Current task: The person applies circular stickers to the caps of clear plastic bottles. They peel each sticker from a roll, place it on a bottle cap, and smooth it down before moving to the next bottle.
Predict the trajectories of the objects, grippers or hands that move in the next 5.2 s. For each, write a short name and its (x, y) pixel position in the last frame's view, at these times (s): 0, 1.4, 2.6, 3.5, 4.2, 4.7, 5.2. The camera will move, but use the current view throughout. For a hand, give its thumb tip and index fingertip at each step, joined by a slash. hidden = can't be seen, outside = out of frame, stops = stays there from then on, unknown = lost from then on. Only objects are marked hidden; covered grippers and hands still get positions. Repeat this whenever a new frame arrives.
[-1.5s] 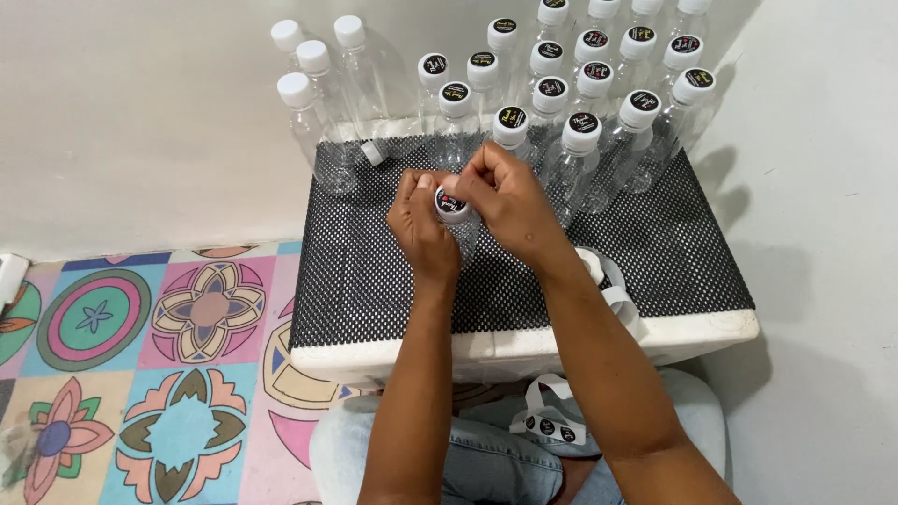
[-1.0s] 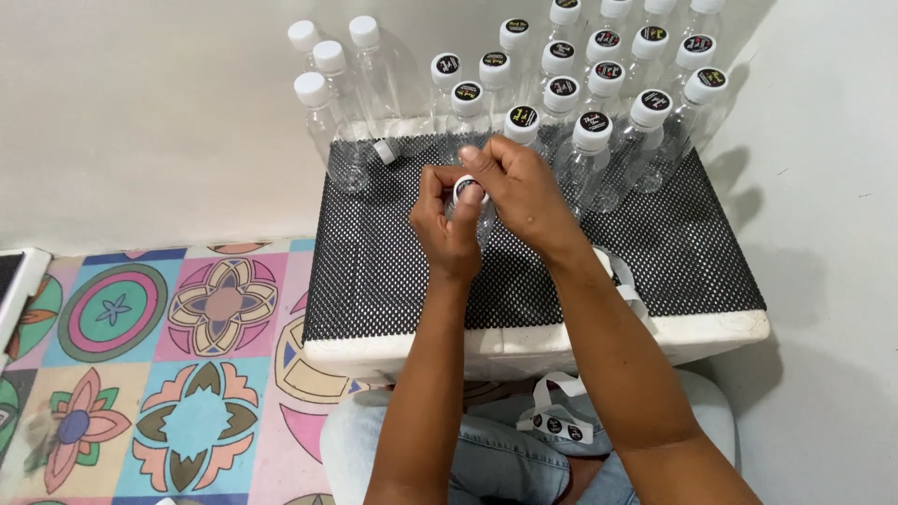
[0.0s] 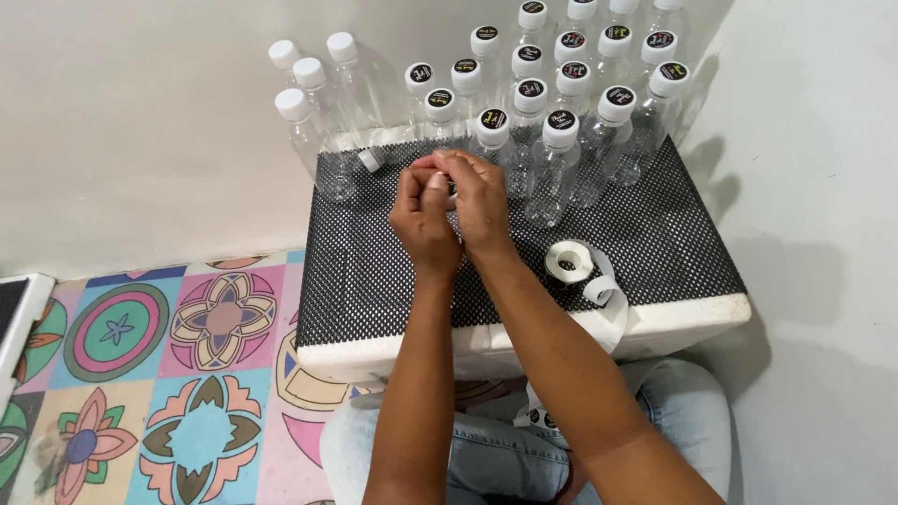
left hand: (437, 173)/(447, 183) (452, 175)/(470, 177) (430, 175)/(466, 191) (421, 180)/(448, 191) (427, 182)/(460, 204) (394, 182)/(469, 201) (430, 201)/(468, 173)
right hand: (413, 172)/(407, 150) (420, 214)/(434, 152) (456, 164)/(436, 159) (452, 161)/(418, 169) (447, 164)/(424, 169) (448, 169)/(432, 174) (457, 171)/(438, 153)

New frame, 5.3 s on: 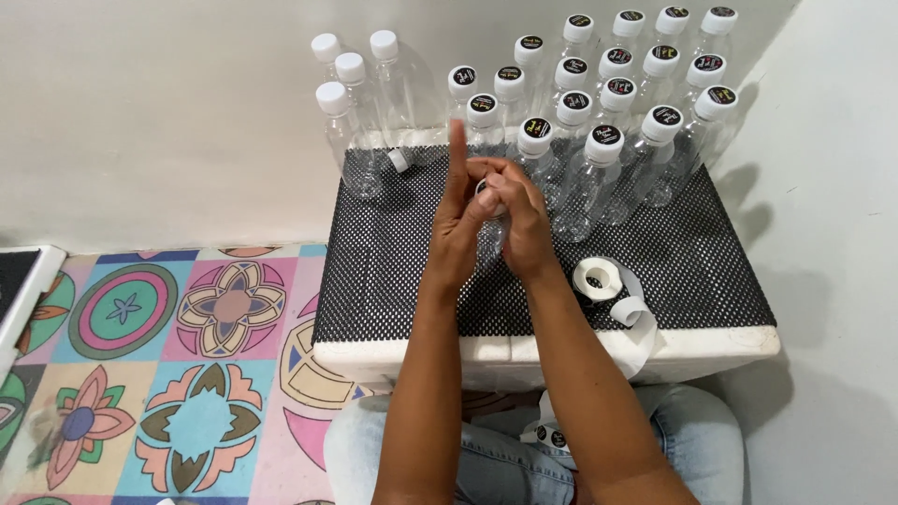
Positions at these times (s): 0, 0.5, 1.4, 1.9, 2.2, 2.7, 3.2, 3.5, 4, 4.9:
left hand: (469, 200)/(499, 169) (477, 183)/(486, 143) (487, 196)/(489, 158) (478, 186)/(490, 171) (460, 189)/(487, 190) (420, 183)/(487, 190) (424, 182)/(493, 193) (423, 183)/(490, 196) (432, 177)/(493, 191) (483, 188)/(495, 196)
right hand: (492, 177)/(472, 153) (487, 168)/(473, 191) (481, 176)/(466, 174) (482, 174)/(457, 167) (477, 199)/(458, 161) (483, 212)/(453, 167) (477, 223)/(458, 169) (479, 226)/(464, 165) (486, 189)/(465, 163) (488, 190)/(460, 165)

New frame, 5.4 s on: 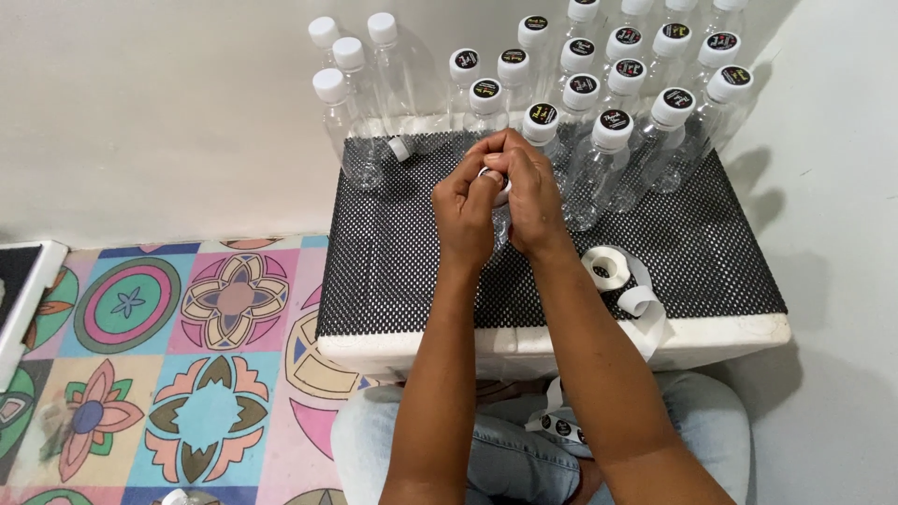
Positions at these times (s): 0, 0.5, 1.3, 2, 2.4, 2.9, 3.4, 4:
clear plastic bottle with white cap: (497, 217) (492, 222) (507, 215) (488, 211) (485, 215) (479, 217) (481, 213) (479, 222)
left hand: (497, 170)/(510, 176) (496, 160)/(510, 175) (509, 172)/(516, 180) (493, 166)/(500, 171) (479, 176)/(488, 172) (471, 178)/(486, 151) (452, 167)/(481, 186) (461, 185)/(480, 202)
right hand: (488, 156)/(467, 154) (479, 180)/(467, 158) (515, 160)/(483, 158) (493, 150)/(465, 151) (484, 158)/(446, 138) (477, 156)/(447, 134) (470, 172)/(451, 151) (482, 159)/(453, 154)

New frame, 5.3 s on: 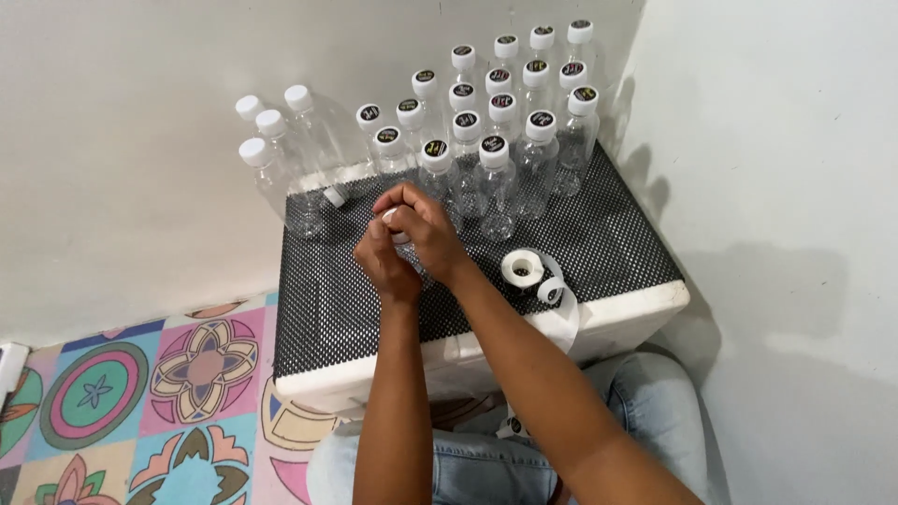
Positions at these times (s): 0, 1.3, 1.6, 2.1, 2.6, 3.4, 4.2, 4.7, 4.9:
left hand: (377, 217)/(406, 234) (388, 218)/(403, 236) (392, 211)/(396, 234) (385, 215)/(398, 230) (399, 213)/(416, 228) (392, 215)/(414, 232) (388, 217)/(414, 241) (396, 219)/(411, 244) (386, 219)/(406, 248)
right hand: (386, 216)/(372, 207) (377, 212)/(372, 194) (384, 213)/(377, 197) (386, 203)/(376, 203) (401, 197)/(378, 204) (385, 206)/(368, 205) stops

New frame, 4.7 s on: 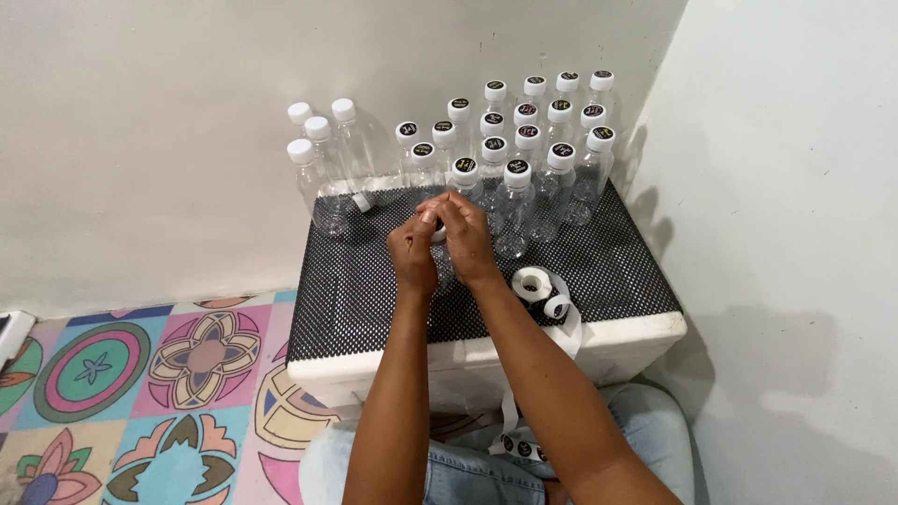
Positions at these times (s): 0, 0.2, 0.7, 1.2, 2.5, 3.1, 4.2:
clear plastic bottle with white cap: (441, 255) (438, 257) (432, 255) (442, 249) (437, 253) (433, 257) (362, 170)
left hand: (432, 215)/(441, 240) (424, 213)/(437, 243) (416, 217)/(438, 244) (434, 225)/(457, 227) (436, 223)/(446, 234) (442, 239)/(447, 234) (375, 146)/(344, 133)
right hand: (432, 201)/(417, 206) (430, 201)/(416, 204) (426, 213)/(418, 207) (441, 203)/(423, 205) (433, 203)/(425, 208) (432, 207)/(421, 212) (569, 442)/(550, 434)

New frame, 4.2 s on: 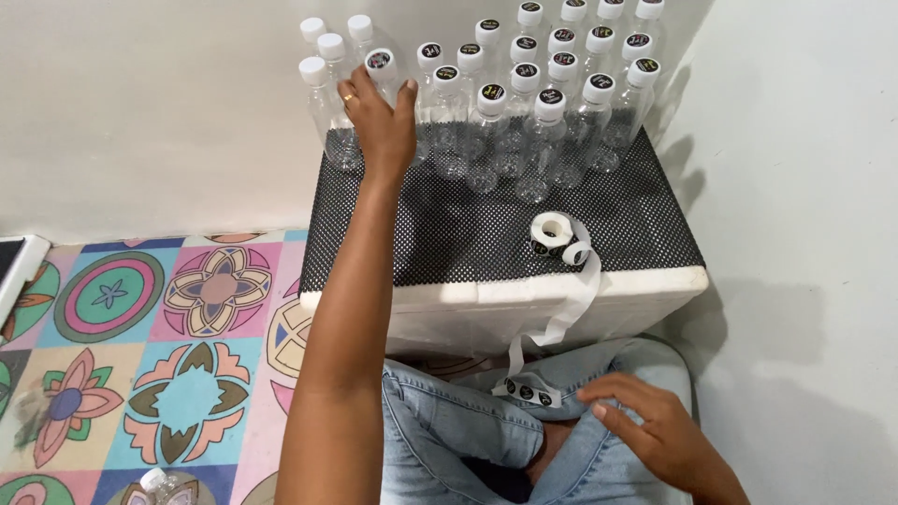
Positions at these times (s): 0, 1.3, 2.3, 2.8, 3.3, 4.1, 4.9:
clear plastic bottle with white cap: (397, 109) (411, 133) (421, 126) stops
clear plastic bottle with white cap: (331, 118) (331, 118) (341, 127) (442, 191) (472, 219) (462, 215) (462, 215)
roll of round stickers with trailing backing strip: (550, 233) (550, 233) (550, 233) (550, 233) (564, 237) (580, 235) (570, 236)
left hand: (408, 83)/(374, 67) (423, 107)/(404, 95) (348, 86)/(312, 49) (447, 157)/(436, 130) (500, 197)/(467, 139) (598, 232)/(596, 221) (570, 204)/(567, 207)
right hand: (598, 409)/(577, 400) (564, 424)/(548, 420) (567, 421)/(549, 417) (595, 274)/(596, 238) (628, 217)/(607, 184) (606, 197)/(591, 194) (597, 221)/(592, 212)

